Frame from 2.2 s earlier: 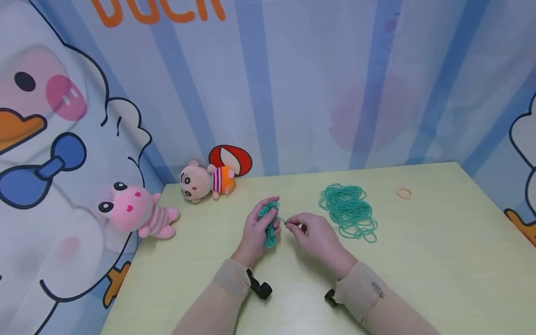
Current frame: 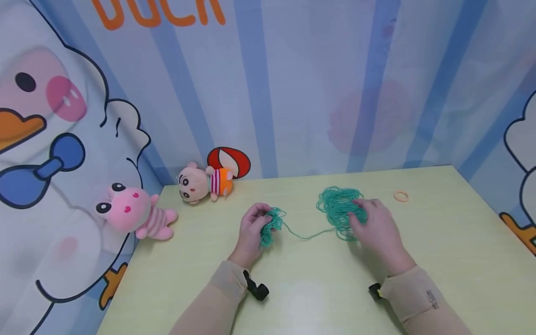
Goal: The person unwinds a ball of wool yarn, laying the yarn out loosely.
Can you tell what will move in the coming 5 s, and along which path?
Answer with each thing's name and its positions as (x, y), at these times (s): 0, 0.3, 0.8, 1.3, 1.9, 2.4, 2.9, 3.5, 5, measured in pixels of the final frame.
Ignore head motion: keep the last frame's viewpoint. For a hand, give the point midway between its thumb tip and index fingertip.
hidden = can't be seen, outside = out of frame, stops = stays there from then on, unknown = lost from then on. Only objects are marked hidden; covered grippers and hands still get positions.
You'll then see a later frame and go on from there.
right hand: (343, 205) (296, 218) (292, 223) (315, 207) (360, 206) (348, 208) (285, 214) (304, 210) (325, 212)

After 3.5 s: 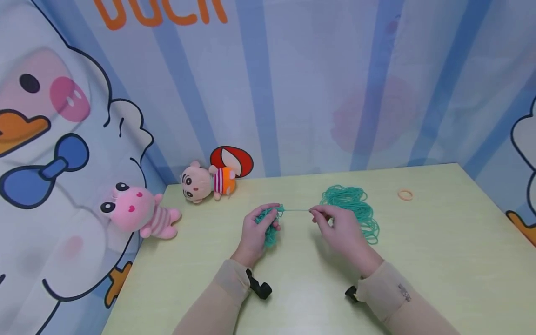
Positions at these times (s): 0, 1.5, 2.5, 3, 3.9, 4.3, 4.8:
right hand: (307, 209) (328, 211) (289, 229) (329, 215) (360, 215) (300, 219) (292, 219)

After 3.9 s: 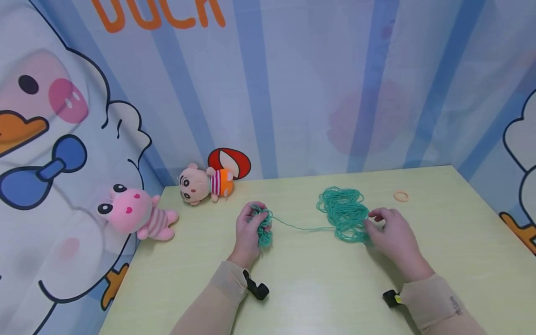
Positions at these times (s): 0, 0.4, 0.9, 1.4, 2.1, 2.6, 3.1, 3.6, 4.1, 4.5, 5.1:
right hand: (357, 216) (297, 220) (289, 221) (322, 216) (369, 216) (339, 215) (280, 219) (309, 213) (353, 210) (366, 221) (290, 214)

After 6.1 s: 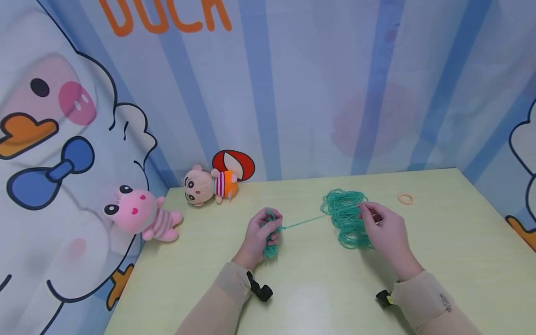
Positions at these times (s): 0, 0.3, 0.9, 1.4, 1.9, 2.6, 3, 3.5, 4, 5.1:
right hand: (351, 203) (366, 217) (325, 214) (285, 227) (331, 215) (364, 222) (335, 215) (287, 227) (302, 215) (338, 211)

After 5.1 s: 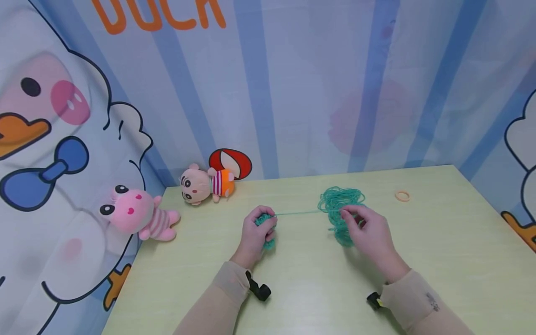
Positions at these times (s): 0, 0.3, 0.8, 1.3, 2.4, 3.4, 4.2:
right hand: (335, 209) (355, 208) (362, 219) (294, 220) (340, 216) (355, 218) (340, 218)

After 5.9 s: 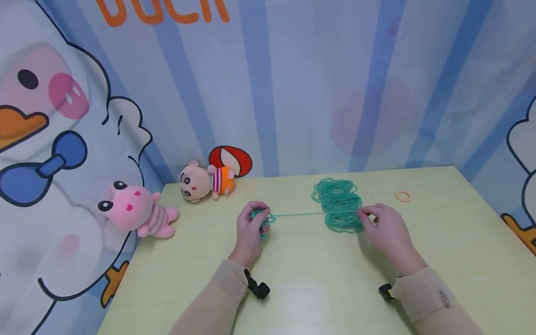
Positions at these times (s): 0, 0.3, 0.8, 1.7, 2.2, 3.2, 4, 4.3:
right hand: (349, 209) (359, 216) (310, 210) (330, 207) (359, 214) (283, 218) (337, 209) (354, 210)

